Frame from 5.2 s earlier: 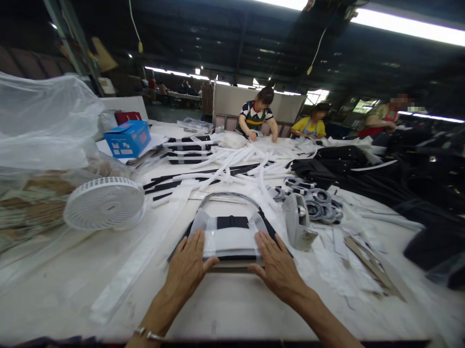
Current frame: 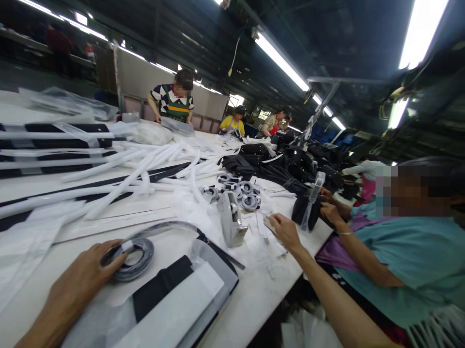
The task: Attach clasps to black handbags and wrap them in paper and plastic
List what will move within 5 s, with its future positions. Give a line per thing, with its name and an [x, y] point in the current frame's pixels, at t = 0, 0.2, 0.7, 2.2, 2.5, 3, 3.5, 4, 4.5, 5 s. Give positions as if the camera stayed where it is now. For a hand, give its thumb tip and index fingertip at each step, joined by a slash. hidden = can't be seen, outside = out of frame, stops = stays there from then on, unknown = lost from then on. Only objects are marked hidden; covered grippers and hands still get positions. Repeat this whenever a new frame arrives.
black handbag wrapped in white paper: [166, 302] [167, 300] [164, 301] [129, 341] [129, 341] [129, 341] [129, 341] [156, 325] [156, 328] [151, 334]
coiled black strap in plastic: [132, 259] [131, 259] [129, 260] [104, 287] [104, 287] [104, 287] [104, 287] [130, 269] [120, 276] [113, 278]
white paper strip: hidden hidden [277, 231] [120, 278] [140, 274] [127, 259] [122, 251] [134, 257] [131, 268] [130, 266]
spare white paper strip: hidden hidden [277, 231] [120, 248] [141, 240] [259, 216] hidden hidden hidden hidden
left hand: [122, 252]/[123, 243] [121, 253]/[122, 244] [122, 253]/[122, 243] [120, 251]/[123, 262] [142, 250]/[136, 264] [131, 246]/[127, 252] [121, 243]/[114, 257] [120, 264]/[126, 241] [114, 264]/[124, 241] [107, 263]/[117, 238]
right hand: [269, 219]/[268, 224] [279, 235]/[277, 235] [279, 226]/[280, 232] [123, 271]/[135, 277] [148, 254]/[155, 261] [256, 203]/[258, 199] [117, 259]/[122, 249] [133, 262]/[138, 259] [135, 268]/[133, 270] [130, 269]/[125, 273]

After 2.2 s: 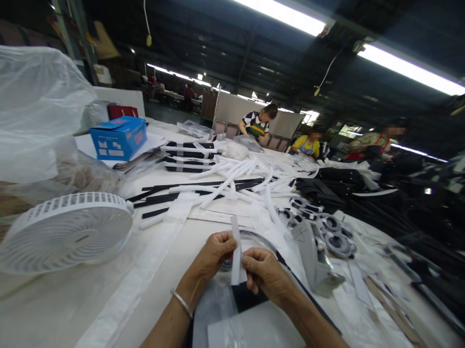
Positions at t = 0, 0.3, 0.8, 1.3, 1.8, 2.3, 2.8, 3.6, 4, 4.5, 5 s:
coiled black strap in plastic: [226, 263] [226, 263] [226, 263] [226, 263] [227, 256] [223, 258] [221, 258] [220, 253] [220, 255] [225, 260] [224, 261]
white paper strip: [236, 261] [244, 266] [234, 247] [232, 240] [230, 247] [229, 256] [228, 254] [219, 244] [214, 232] [217, 242] [218, 242]
spare white paper strip: [235, 237] [245, 237] [369, 268] hidden hidden hidden hidden hidden hidden hidden hidden
left hand: [240, 240]/[235, 249] [247, 245]/[239, 255] [238, 239]/[232, 242] [233, 233]/[226, 242] [219, 248]/[222, 231] [216, 245]/[221, 231] [214, 243]/[219, 226] [210, 224]/[210, 240] [218, 227]/[218, 235] [216, 237]/[215, 243] [217, 236]/[216, 242]
right hand: [241, 257]/[240, 265] [251, 252]/[254, 260] [366, 248]/[365, 243] [232, 245]/[231, 238] [234, 252]/[236, 251] [232, 257]/[231, 258] [228, 256]/[225, 257] [225, 240]/[218, 237] [225, 241]/[214, 236] [222, 246]/[219, 249] [218, 239]/[219, 241]

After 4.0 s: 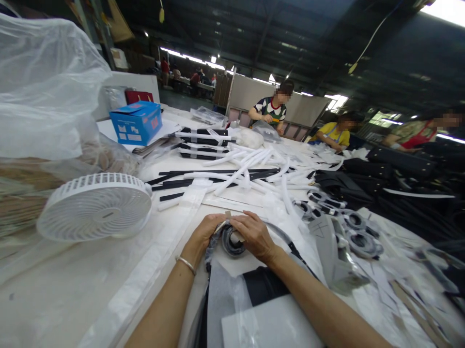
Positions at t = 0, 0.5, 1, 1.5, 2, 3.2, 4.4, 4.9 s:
black handbag wrapped in white paper: [265, 309] [266, 307] [267, 301] [268, 297] [270, 302] [269, 299] [266, 308] [268, 312]
white paper strip: [227, 218] [231, 229] [231, 229] [230, 228] [231, 230] hidden hidden hidden
left hand: [232, 214]/[231, 222] [230, 224]/[228, 230] [230, 223]/[229, 229] [228, 220]/[225, 226] [229, 218]/[227, 224] [229, 234]/[232, 225] [233, 225]/[230, 223] [236, 225]/[231, 222]
right hand: [239, 229]/[228, 223] [235, 233]/[232, 235] [231, 226]/[232, 228] [230, 224]/[229, 221] [234, 232]/[229, 229] [234, 231]/[233, 228] [237, 226]/[233, 223] [382, 273]/[378, 271]

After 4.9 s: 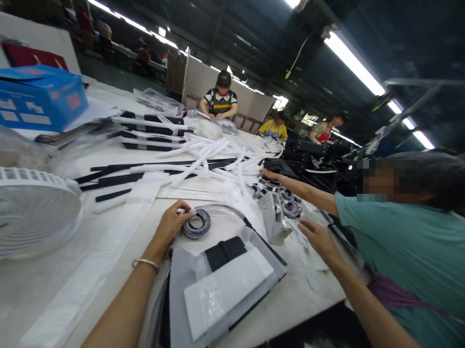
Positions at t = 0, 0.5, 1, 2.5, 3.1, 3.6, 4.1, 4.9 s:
piece of clear tape: hidden [285, 228] [287, 252] [191, 212] [191, 206] hidden hidden hidden
left hand: [194, 213]/[189, 212] [195, 213]/[189, 212] [193, 211]/[190, 211] [190, 212]/[190, 212] [188, 212]/[187, 211] [192, 210]/[188, 203] [189, 205]/[186, 197] [205, 227]/[203, 208]
right hand: [297, 223]/[296, 223] [286, 222]/[286, 224] [290, 248]/[291, 250] [193, 210]/[197, 209] [193, 207]/[191, 204] [192, 218]/[194, 209] [199, 217]/[200, 195] [243, 271]/[234, 241]

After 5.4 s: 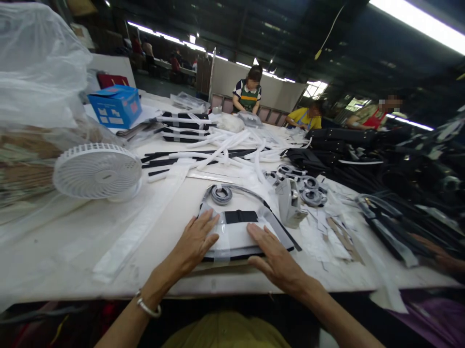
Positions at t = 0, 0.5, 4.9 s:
left hand: [215, 233]/[218, 216] [192, 230]/[192, 227] unknown
right hand: [251, 254]/[248, 226] [287, 269]/[277, 273] [184, 104]/[187, 109]

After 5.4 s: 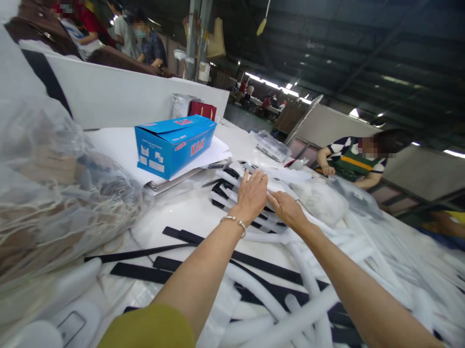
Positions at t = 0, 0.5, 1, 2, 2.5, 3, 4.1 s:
left hand: [260, 190]/[265, 178] [257, 200]/[258, 202] [258, 202]/[257, 202] [258, 204]/[257, 203] [259, 204]/[257, 202] [256, 192]/[260, 189] [260, 200]/[271, 200]
right hand: [267, 196]/[267, 198] [262, 202]/[262, 203] [264, 175]/[262, 166] [254, 176]/[257, 170] unknown

